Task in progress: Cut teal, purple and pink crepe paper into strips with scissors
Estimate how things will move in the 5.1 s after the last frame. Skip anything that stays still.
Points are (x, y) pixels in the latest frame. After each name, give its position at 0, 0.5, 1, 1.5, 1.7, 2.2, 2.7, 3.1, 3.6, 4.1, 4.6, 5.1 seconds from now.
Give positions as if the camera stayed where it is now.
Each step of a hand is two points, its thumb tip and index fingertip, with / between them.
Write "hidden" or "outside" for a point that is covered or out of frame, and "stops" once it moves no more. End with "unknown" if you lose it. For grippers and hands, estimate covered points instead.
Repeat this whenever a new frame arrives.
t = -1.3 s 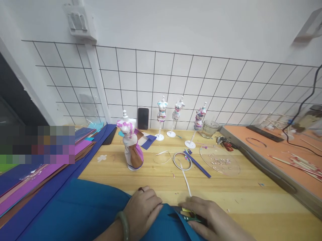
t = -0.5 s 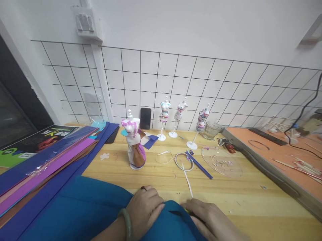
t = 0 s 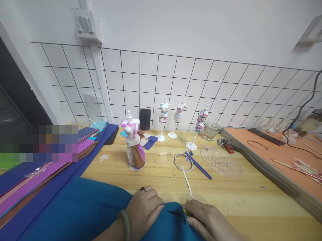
teal crepe paper sheet: (107, 214) (107, 214) (107, 214) (107, 213) (108, 213) (108, 214) (107, 213) (104, 212) (101, 212) (99, 211) (100, 210) (101, 210)
small thread snip scissors: (183, 214) (176, 212) (176, 212) (175, 212) (174, 212) (174, 211) (174, 211) (175, 212) (174, 213) (169, 210) stops
left hand: (163, 204)/(164, 209) (162, 204)/(164, 209) (162, 205)/(164, 209) (162, 205)/(164, 211) (161, 205)/(164, 210) (161, 205)/(164, 210) (161, 205)/(164, 210) (157, 207)/(160, 205) (155, 201)/(156, 206) stops
right hand: (186, 218)/(182, 219) (187, 216)/(186, 226) (187, 214)/(188, 227) (186, 214)/(186, 225) (183, 214)/(184, 224) (181, 214)/(182, 224) (182, 213)/(184, 225) (181, 214)/(182, 225) (178, 216)/(180, 224) (171, 216)/(175, 222) (168, 217)/(168, 219) (168, 216)/(168, 219)

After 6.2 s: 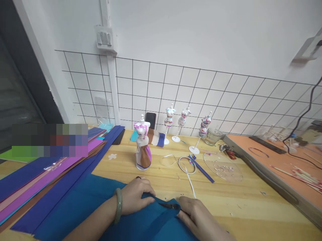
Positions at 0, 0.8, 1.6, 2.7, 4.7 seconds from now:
teal crepe paper sheet: (132, 224) (131, 224) (131, 223) (129, 224) (120, 223)
small thread snip scissors: (174, 207) (166, 207) (159, 205) (157, 203) (153, 207)
left hand: (154, 201)/(157, 200) (152, 194)/(152, 196) (152, 193)/(154, 196) (152, 193)/(153, 195) (142, 197)/(143, 196)
right hand: (177, 212)/(177, 218) (168, 211)/(162, 215) (168, 211)/(164, 215) (168, 208)/(162, 217) (156, 211)/(160, 218)

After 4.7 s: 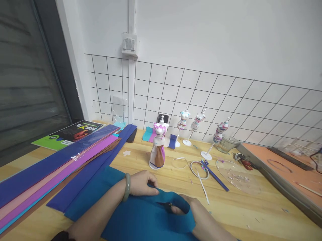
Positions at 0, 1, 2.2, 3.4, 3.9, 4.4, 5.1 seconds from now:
teal crepe paper sheet: (137, 214) (136, 215) (137, 216) (137, 215) (140, 217) (164, 226) hidden
small thread snip scissors: (169, 204) (165, 204) (165, 203) (167, 204) (214, 224) (233, 234) (215, 236)
left hand: (158, 194)/(157, 193) (157, 193)/(157, 193) (158, 193)/(157, 193) (158, 193)/(157, 193) (155, 199)/(156, 194) outside unknown
right hand: (173, 209)/(176, 216) (168, 205)/(173, 215) (168, 204)/(175, 215) (168, 203)/(173, 216) (215, 239)/(204, 220) outside outside/(197, 220)

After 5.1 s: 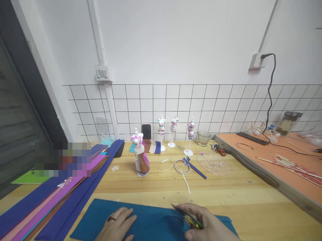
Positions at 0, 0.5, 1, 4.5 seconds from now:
teal crepe paper sheet: hidden hidden (158, 225) (146, 204)
small thread snip scissors: (188, 217) hidden hidden (173, 202)

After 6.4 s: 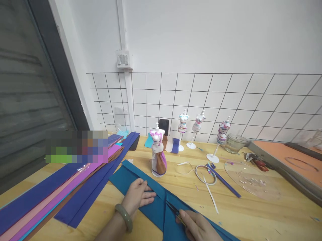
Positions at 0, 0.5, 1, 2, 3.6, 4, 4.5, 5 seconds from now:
teal crepe paper sheet: (162, 206) (161, 208) (161, 205) (165, 183) (170, 192) (168, 187) (169, 185) (170, 185)
small thread snip scissors: (178, 214) (180, 213) (182, 213) (180, 199) hidden (176, 201) (170, 197) (167, 196)
left hand: (151, 178)/(146, 185) (148, 185)/(141, 188) (155, 186)/(152, 191) (145, 181)/(149, 173) (155, 198)/(150, 206) (156, 195)/(151, 203) stops

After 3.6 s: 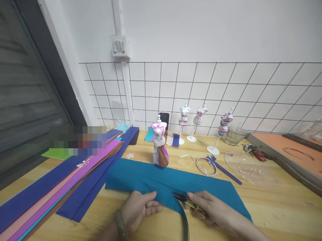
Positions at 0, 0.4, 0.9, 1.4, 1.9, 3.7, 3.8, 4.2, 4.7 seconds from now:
teal crepe paper sheet: (174, 184) (171, 180) (172, 178) stops
small thread snip scissors: hidden (180, 193) (174, 190) (170, 189) (169, 189) (166, 186) stops
left hand: (158, 191)/(154, 199) (159, 188)/(155, 196) (159, 187)/(155, 194) (159, 187)/(154, 194) (159, 187)/(156, 194) (161, 189)/(158, 197) (161, 189)/(158, 197) (161, 188)/(158, 196) (154, 180)/(154, 181)

